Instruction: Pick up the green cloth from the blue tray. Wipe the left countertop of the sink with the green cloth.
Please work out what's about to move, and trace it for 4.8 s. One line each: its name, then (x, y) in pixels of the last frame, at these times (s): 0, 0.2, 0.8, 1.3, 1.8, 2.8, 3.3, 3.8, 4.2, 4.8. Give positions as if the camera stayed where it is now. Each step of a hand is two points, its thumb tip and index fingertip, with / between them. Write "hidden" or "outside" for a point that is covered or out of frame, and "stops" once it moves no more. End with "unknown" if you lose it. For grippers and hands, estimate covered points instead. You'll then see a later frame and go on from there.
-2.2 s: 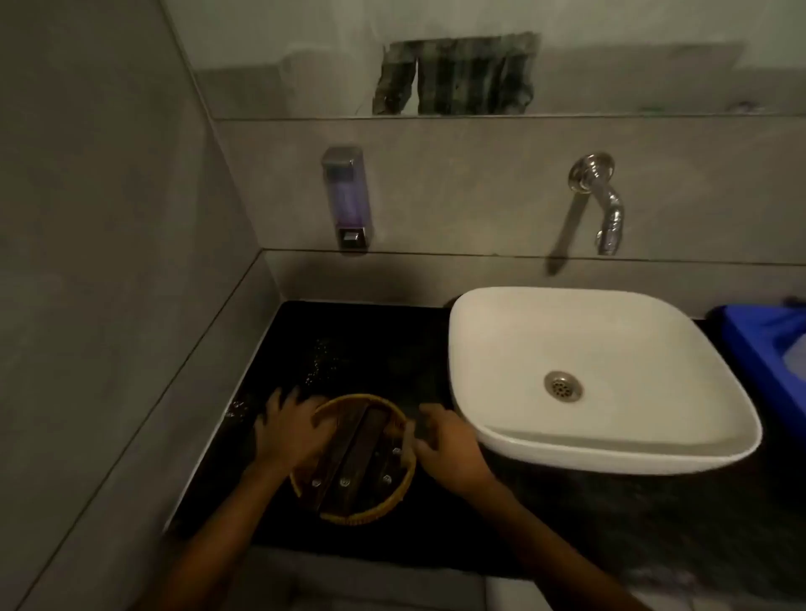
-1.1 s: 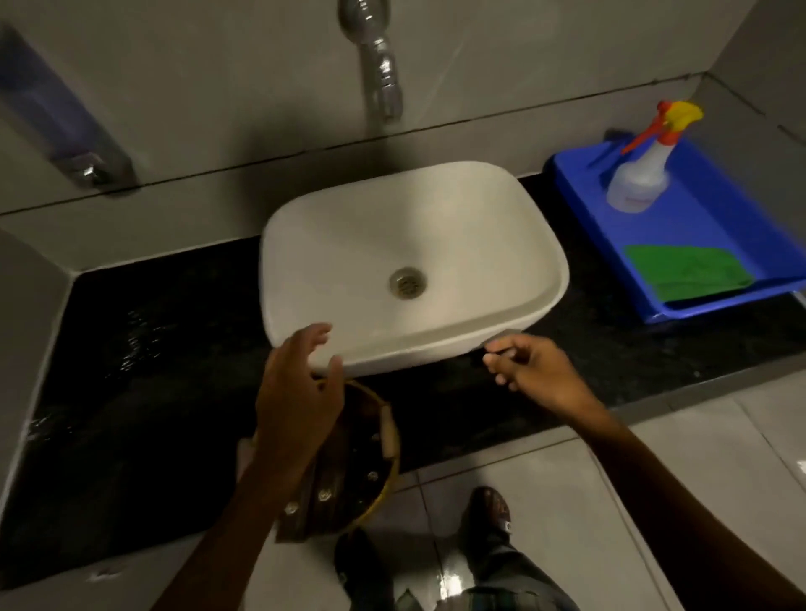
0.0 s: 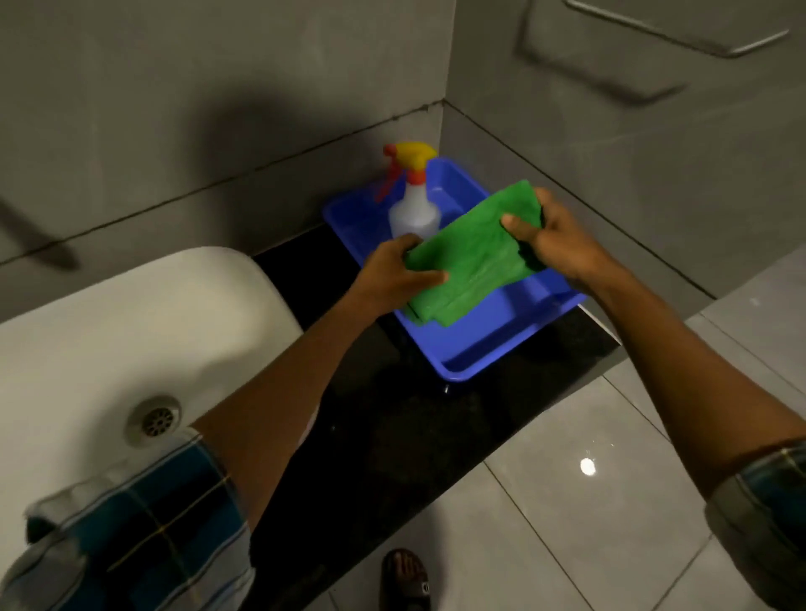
green cloth: (472, 254) (353, 280) outside outside outside outside outside outside outside outside
left hand: (444, 280)/(427, 265) (319, 304)/(308, 274) outside outside outside outside outside outside outside outside
right hand: (502, 220)/(505, 206) (399, 224)/(402, 223) outside outside outside outside outside outside outside outside

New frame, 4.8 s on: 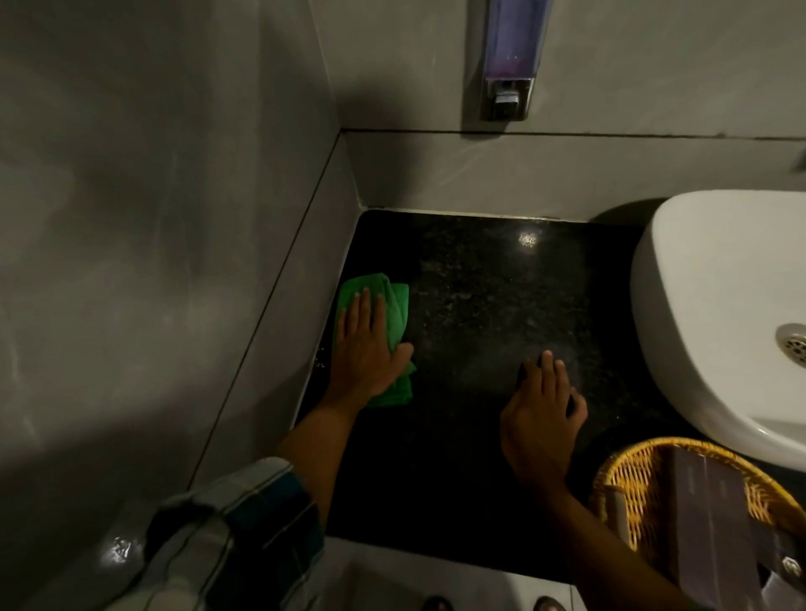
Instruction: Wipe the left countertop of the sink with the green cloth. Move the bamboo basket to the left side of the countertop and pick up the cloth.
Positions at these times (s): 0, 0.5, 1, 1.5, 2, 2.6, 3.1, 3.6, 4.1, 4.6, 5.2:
round bamboo basket with brown boxes: (703, 535) (703, 535) (703, 535) (703, 535) (703, 535) (703, 535) (703, 535) (703, 535) (696, 547) (471, 451) (448, 471)
green cloth: (377, 336) (343, 429) (397, 391) (437, 324) (435, 503) (440, 508) (473, 443) (494, 335) (494, 335) (494, 335) (490, 322)
left hand: (404, 347)/(375, 299) (372, 455)/(344, 390) (429, 402)/(402, 347) (463, 342)/(450, 295) (473, 547)/(469, 459) (406, 543)/(384, 512) (433, 451)/(397, 415) (499, 392)/(503, 366) (633, 558)/(595, 475) (421, 449)/(400, 406) (448, 320)/(417, 298)
right hand: (523, 393)/(526, 367) (521, 392)/(528, 371) (519, 391)/(529, 370) (518, 378)/(525, 364) (469, 401)/(477, 388) (442, 451)/(464, 416) (530, 402)/(565, 383) (607, 409)/(605, 377) outside (566, 482)/(582, 452) (544, 315)/(565, 312)

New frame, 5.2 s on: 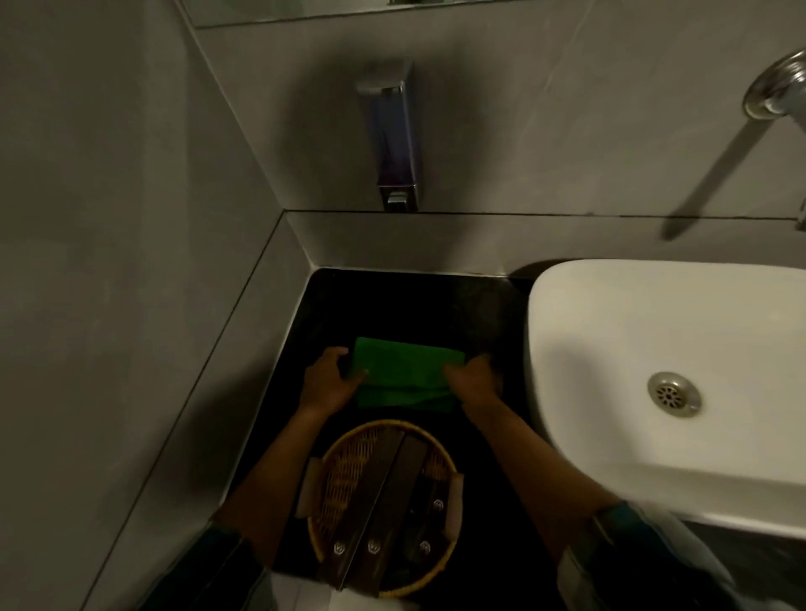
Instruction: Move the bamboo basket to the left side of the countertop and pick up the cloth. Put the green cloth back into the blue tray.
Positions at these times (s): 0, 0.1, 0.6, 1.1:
green cloth: (405, 374) (407, 374) (578, 302) outside
left hand: (366, 374)/(345, 354) (374, 366)/(346, 345) (532, 283)/(519, 257) outside
right hand: (448, 369)/(474, 363) (443, 369)/(461, 368) (650, 284)/(670, 281) outside

